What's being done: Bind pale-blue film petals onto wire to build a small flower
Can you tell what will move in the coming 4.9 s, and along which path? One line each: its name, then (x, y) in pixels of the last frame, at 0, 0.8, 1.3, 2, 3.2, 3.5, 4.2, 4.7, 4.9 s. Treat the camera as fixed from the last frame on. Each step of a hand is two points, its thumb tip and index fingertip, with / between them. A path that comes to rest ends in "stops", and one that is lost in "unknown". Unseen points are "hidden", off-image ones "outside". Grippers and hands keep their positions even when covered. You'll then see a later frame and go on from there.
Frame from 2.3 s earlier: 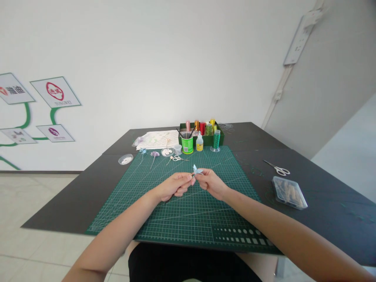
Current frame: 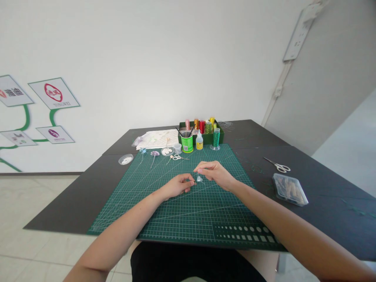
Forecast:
pale-blue flower on dark stem: (198, 179) (202, 185) (205, 186) (192, 167) (190, 165) (190, 167) (203, 185) (202, 178) (197, 170)
left hand: (196, 183)/(194, 186) (199, 188)/(196, 190) (201, 188)/(199, 192) (189, 172)/(189, 171) (188, 170)/(186, 170) (188, 170)/(187, 171) (199, 187)/(197, 187) (197, 181)/(195, 184) (193, 175)/(192, 176)

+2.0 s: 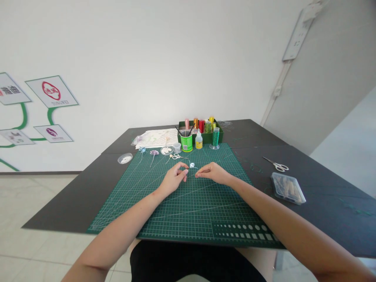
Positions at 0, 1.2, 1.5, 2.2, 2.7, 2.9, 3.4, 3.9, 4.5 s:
pale-blue flower on dark stem: (192, 166) (189, 164) (190, 166) (202, 184) (201, 177) (197, 169) (187, 162) (187, 162) (195, 173)
left hand: (189, 171)/(188, 170) (187, 169)/(186, 169) (188, 170)/(186, 170) (199, 186)/(197, 186) (197, 180)/(194, 183) (193, 174)/(192, 175) (186, 166)/(184, 167) (186, 167)/(185, 168) (192, 176)/(191, 177)

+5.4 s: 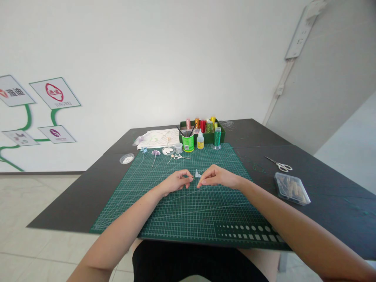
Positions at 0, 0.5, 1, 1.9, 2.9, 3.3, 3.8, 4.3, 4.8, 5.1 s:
pale-blue flower on dark stem: (197, 175) (201, 181) (203, 183) (201, 173) (192, 163) (191, 164) (192, 167) (197, 176) (203, 186) (202, 185)
left hand: (195, 179)/(192, 181) (198, 184)/(195, 185) (199, 185)/(196, 187) (195, 178)/(195, 179) (189, 168)/(189, 168) (188, 169)/(189, 169) (188, 171)/(189, 172) (193, 179)/(194, 180) (199, 187)/(199, 190) (199, 187)/(199, 190)
right hand: (201, 184)/(198, 188) (200, 175)/(195, 178) (199, 171)/(194, 175) (202, 172)/(198, 176) (196, 169)/(191, 166) (196, 171)/(192, 171) (195, 177)/(190, 181) (196, 171)/(194, 177) (198, 166)/(194, 169) (197, 167)/(193, 170)

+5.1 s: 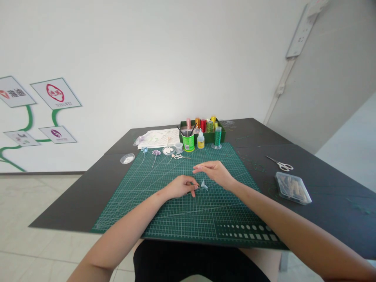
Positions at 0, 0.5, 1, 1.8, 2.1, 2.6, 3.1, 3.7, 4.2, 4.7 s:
pale-blue flower on dark stem: (203, 185) (202, 185) (203, 188) (208, 192) (207, 185) (203, 175) (192, 162) (191, 161) (193, 166) (197, 178)
left hand: (199, 187)/(199, 190) (198, 186)/(198, 190) (199, 189)/(199, 193) (203, 193)/(203, 196) (201, 188)/(201, 189) (196, 179)/(199, 178) (189, 166)/(191, 166) (189, 166)/(190, 166) (190, 170)/(192, 170) (196, 178)/(195, 184)
right hand: (197, 167)/(193, 170) (197, 173)/(195, 182) (198, 167)/(194, 172) (201, 168)/(199, 172) (201, 170)/(199, 175) (202, 170)/(199, 173) (200, 172)/(199, 175) (205, 162)/(204, 163) (194, 175)/(190, 178) (196, 173)/(194, 181)

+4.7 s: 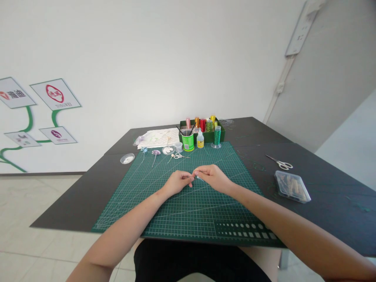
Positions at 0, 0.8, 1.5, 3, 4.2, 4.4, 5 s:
pale-blue flower on dark stem: (197, 177) (205, 185) (194, 164) (199, 176) (195, 164) (192, 162) (184, 158)
left hand: (195, 178)/(195, 184) (200, 186)/(201, 190) (192, 169)/(192, 169) (194, 178)/(194, 182) (190, 169)/(190, 165) (188, 167)/(189, 165) (183, 162)/(183, 160)
right hand: (195, 173)/(193, 180) (198, 169)/(194, 173) (198, 173)/(197, 177) (199, 170)/(194, 175) (198, 170)/(194, 173) (197, 170)/(194, 174) (210, 157)/(207, 159)

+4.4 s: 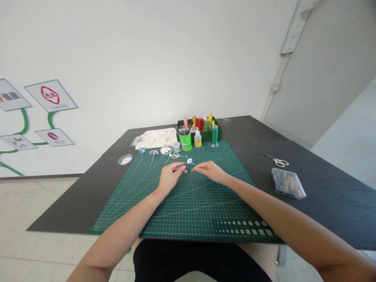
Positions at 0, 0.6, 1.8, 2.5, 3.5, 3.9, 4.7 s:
pale-blue flower on dark stem: (189, 161) (181, 157) (193, 165) (191, 163) (199, 178) (201, 182) (199, 182)
left hand: (185, 167)/(186, 164) (180, 161)/(181, 160) (190, 170)/(192, 169) (189, 168)/(187, 168) (195, 180)/(193, 183) (197, 184)/(195, 186) (195, 183)/(194, 186)
right hand: (194, 170)/(191, 173) (207, 156)/(204, 158) (190, 170)/(190, 170) (189, 170)/(192, 174) (193, 166)/(191, 167) (194, 166)/(190, 167) (193, 169)/(189, 170)

